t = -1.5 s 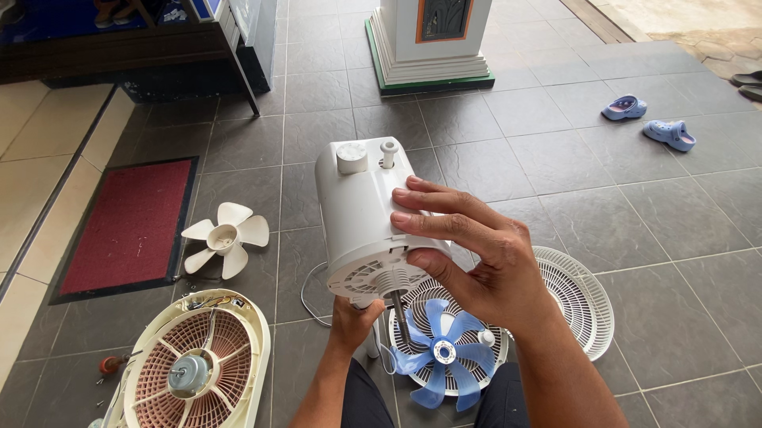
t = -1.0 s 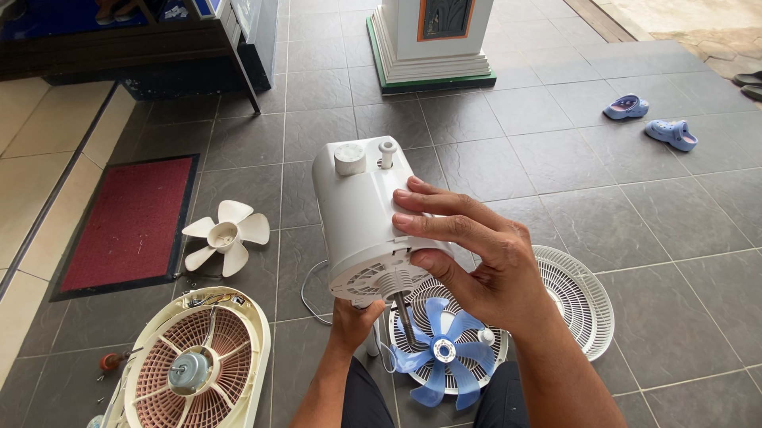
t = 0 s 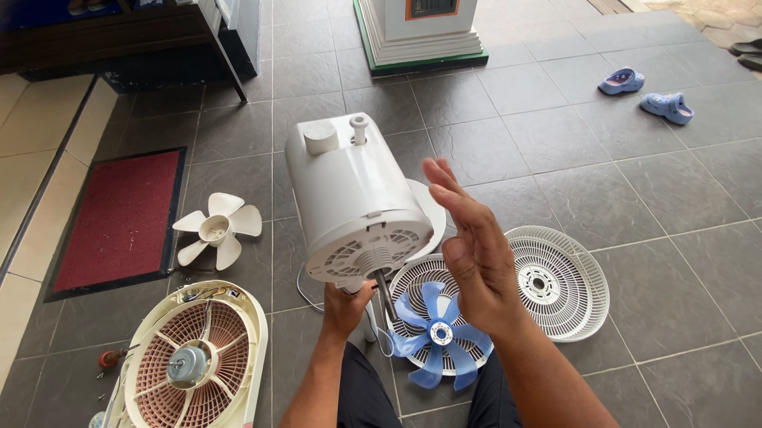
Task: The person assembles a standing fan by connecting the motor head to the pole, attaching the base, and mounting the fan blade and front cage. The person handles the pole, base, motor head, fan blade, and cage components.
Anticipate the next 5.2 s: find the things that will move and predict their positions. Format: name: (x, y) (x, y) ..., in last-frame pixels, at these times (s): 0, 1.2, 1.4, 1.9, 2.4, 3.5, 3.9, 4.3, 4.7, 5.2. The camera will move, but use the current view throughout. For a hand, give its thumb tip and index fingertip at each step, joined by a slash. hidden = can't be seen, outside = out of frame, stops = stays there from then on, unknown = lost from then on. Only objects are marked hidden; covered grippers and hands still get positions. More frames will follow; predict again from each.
white fan motor head with pole: (351, 202) (348, 189) (343, 190) (356, 195) (369, 181) (360, 181) (359, 180) (341, 175) (341, 176) (336, 182)
left hand: (370, 285)/(370, 275) (382, 277)/(377, 276) (382, 278)/(378, 277) (379, 276)/(376, 274) (382, 273)/(380, 273) (375, 270)/(365, 259) (373, 269)/(363, 258) (367, 266)/(356, 255) (367, 268)/(359, 267) (373, 273)/(371, 275)
right hand: (452, 250)/(438, 209) (461, 240)/(457, 217) (442, 242)/(437, 219) (428, 243)/(434, 212) (367, 262)/(431, 187) (377, 244)/(418, 162) (370, 249)/(423, 153) (375, 243)/(399, 144) (428, 252)/(438, 182) (450, 355)/(449, 341)

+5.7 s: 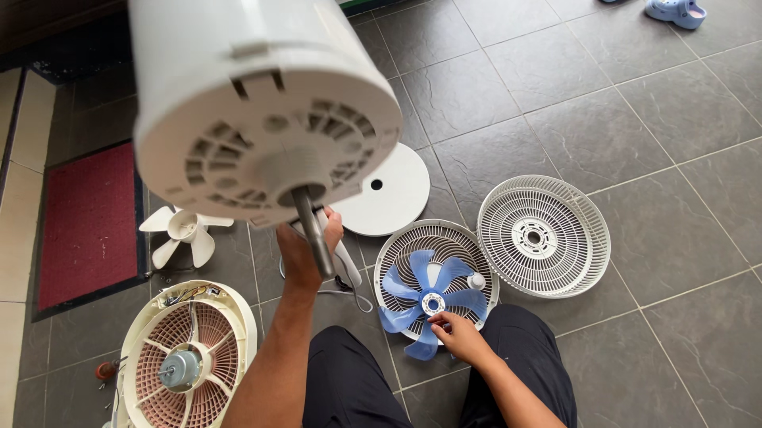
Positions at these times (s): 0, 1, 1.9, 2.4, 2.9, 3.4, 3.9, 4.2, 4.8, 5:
white fan motor head with pole: (264, 107) outside (371, 17) (359, 72) (255, 96) (266, 80) (291, 79) (306, 91) (337, 129) (344, 148)
round white fan base: (383, 190) (383, 190) (383, 190) (383, 190) (379, 200) (369, 193) (380, 222) (399, 249) (443, 289) (448, 288)
left hand: (333, 222)/(331, 224) (356, 87)/(357, 87) (363, 100)/(358, 95) (374, 149)/(371, 146) (379, 169)/(373, 168) (366, 152)/(364, 152) (363, 167)/(360, 169) (376, 187)/(371, 188) (407, 213)/(403, 216) (409, 215)/(408, 218)
right hand: (431, 328)/(429, 321) (371, 147)/(374, 121) (362, 143)/(359, 127) (379, 168)/(383, 159) (413, 209)/(426, 209) (416, 203)/(423, 207) (426, 223)/(434, 235) (444, 239)/(458, 250) (478, 292)/(496, 264) (469, 277)/(491, 247)

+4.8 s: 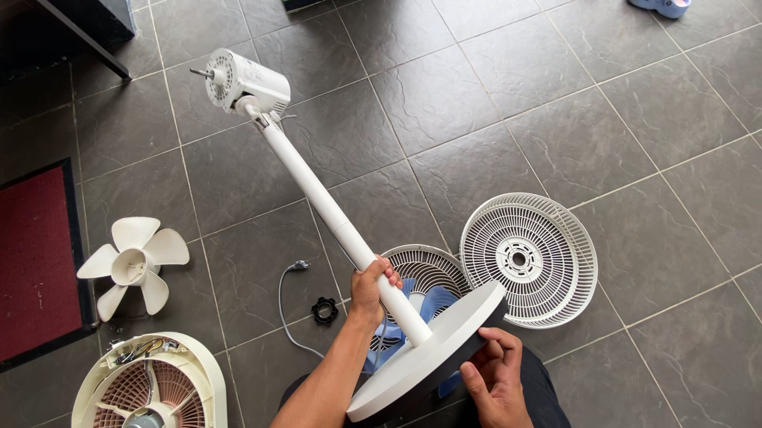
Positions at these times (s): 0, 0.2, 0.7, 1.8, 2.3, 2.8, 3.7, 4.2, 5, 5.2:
white fan motor head with pole: (300, 172) (311, 192) (288, 197) (268, 191) (268, 186) (264, 189) (269, 189) (269, 192) (266, 189) (256, 194)
round white fan base: (429, 354) (434, 361) (401, 319) (384, 277) (382, 266) (385, 273) (389, 268) (389, 269) (392, 269) (398, 273)
black locking nut: (324, 311) (324, 311) (324, 311) (324, 311) hidden hidden (409, 275) (420, 276) (414, 270) (421, 270)
left hand: (386, 262)/(382, 265) (388, 264)/(386, 266) (363, 245)/(360, 251) (343, 222)/(339, 233) (340, 217)/(336, 227) (341, 219)/(337, 231) (343, 214)/(340, 226) (343, 215)/(340, 229) (345, 216)/(342, 227) (346, 222)/(343, 226)
right hand: (465, 364)/(483, 328) (456, 357)/(478, 317) (419, 309)/(442, 296) (342, 345)/(341, 331) (327, 333)/(329, 313) (383, 362)/(396, 335) (396, 301)/(421, 256) (426, 277)/(427, 257) (400, 287)/(416, 252) (410, 272)/(424, 252)

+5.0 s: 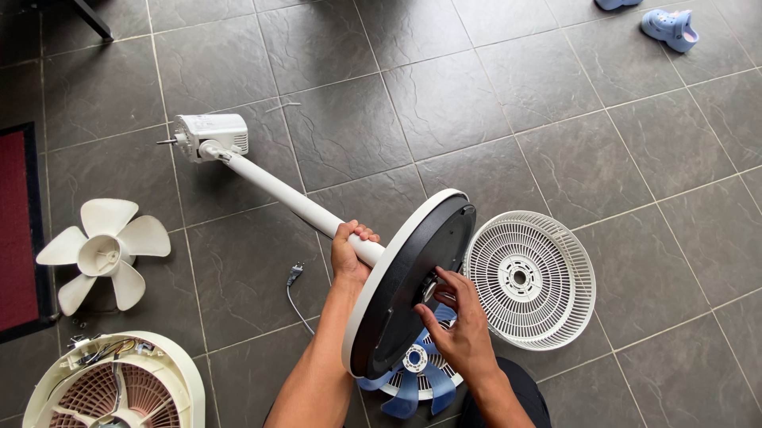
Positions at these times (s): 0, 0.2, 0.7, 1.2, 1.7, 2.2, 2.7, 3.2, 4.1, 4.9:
white fan motor head with pole: (272, 185) (262, 188) (262, 166) (184, 87) (189, 76) (232, 46) (342, 27) outside outside outside
round white fan base: (408, 285) (414, 290) (421, 301) (392, 255) (369, 246) (359, 229) (367, 202) (368, 192) (348, 195) (348, 195)
left hand: (357, 223)/(353, 234) (357, 229)/(354, 233) (357, 228)/(354, 232) (330, 191)/(322, 193) (307, 188)/(298, 190) (326, 185)/(320, 185) (369, 170)/(357, 168) (373, 176)/(362, 165) (355, 220)/(341, 218) (373, 258)/(363, 256)
right hand: (418, 308)/(437, 271) (428, 291)/(442, 270) (444, 282)/(431, 284) (395, 271)/(389, 260) (370, 246)/(363, 238) (413, 223)/(393, 225) (420, 200)/(410, 197) (413, 204)/(415, 197) (427, 261)/(423, 252) (426, 307)/(424, 299)

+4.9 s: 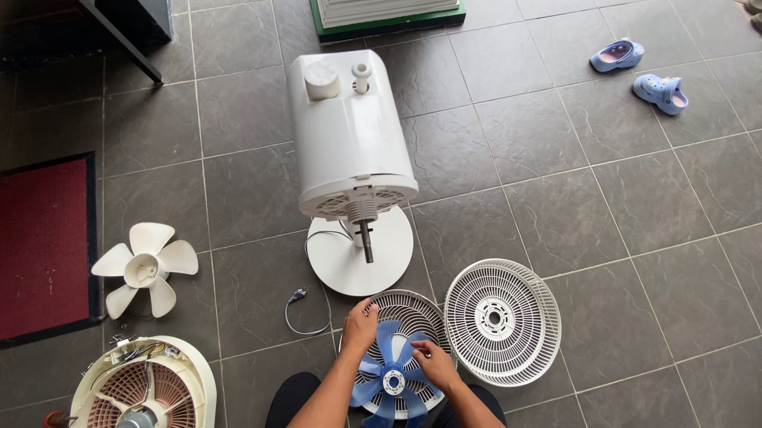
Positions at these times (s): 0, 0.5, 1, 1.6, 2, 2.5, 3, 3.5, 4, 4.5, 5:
white ring nut: (394, 382) (394, 382) (394, 388) (395, 392) (415, 381) (424, 392) (428, 352) (427, 297) (443, 271) stops
left hand: (375, 307)/(368, 301) (359, 355)/(357, 350) (347, 373)/(346, 370) (346, 381)/(346, 377) (355, 379)/(355, 378) (365, 376)/(363, 378) (363, 369)/(361, 371) (361, 367)/(359, 369) (360, 363)/(358, 366) (358, 365)/(357, 367) (352, 369)/(353, 371)
right hand: (416, 352)/(415, 343) (395, 389)/(402, 366) (394, 400)/(404, 371) (393, 408)/(390, 388) (416, 389)/(417, 375) (425, 392)/(426, 387) (430, 363)/(432, 351) (427, 315)/(431, 303) (413, 342)/(416, 331) (381, 385)/(410, 357) (385, 387)/(404, 361)

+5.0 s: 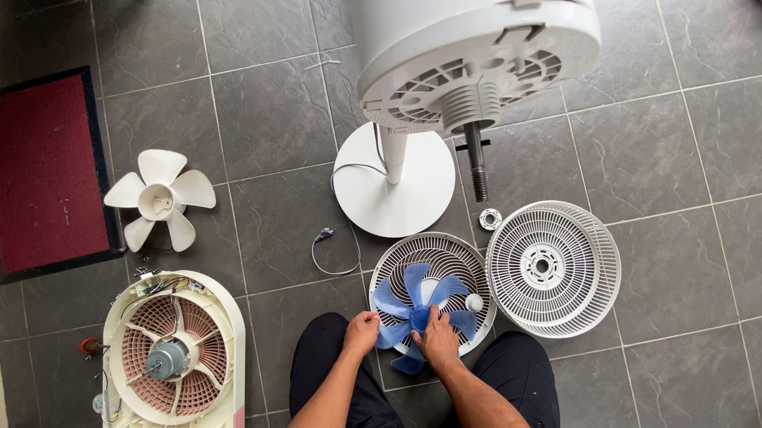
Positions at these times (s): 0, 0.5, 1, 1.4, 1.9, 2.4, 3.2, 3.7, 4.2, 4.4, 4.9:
blue fan blade: (421, 317) (425, 305) (428, 300) (434, 296) (439, 319) (431, 323) (445, 351) stops
white rear fan cage with center hole: (549, 269) (549, 269) (549, 269) (549, 269) (549, 269) (549, 269) (550, 264) (531, 267) (492, 273) (488, 269) (490, 240)
left hand: (378, 313)/(378, 314) (383, 309)/(380, 305) (370, 296)/(370, 293) (367, 288)/(373, 284) (368, 305)/(365, 302) (371, 300)/(361, 291) (406, 295)/(411, 295) (470, 289)/(459, 277) (447, 299)/(432, 269) (425, 297)/(411, 259) (404, 312)/(388, 262)
right hand: (412, 332)/(431, 308) (419, 322)/(436, 293) (422, 315)/(441, 285) (425, 309)/(449, 282) (431, 329)/(450, 299) (428, 336)/(438, 303) (498, 304)/(501, 288) (506, 304)/(506, 291) (456, 334)/(453, 319) (496, 313)/(501, 295) (509, 277)/(525, 251)

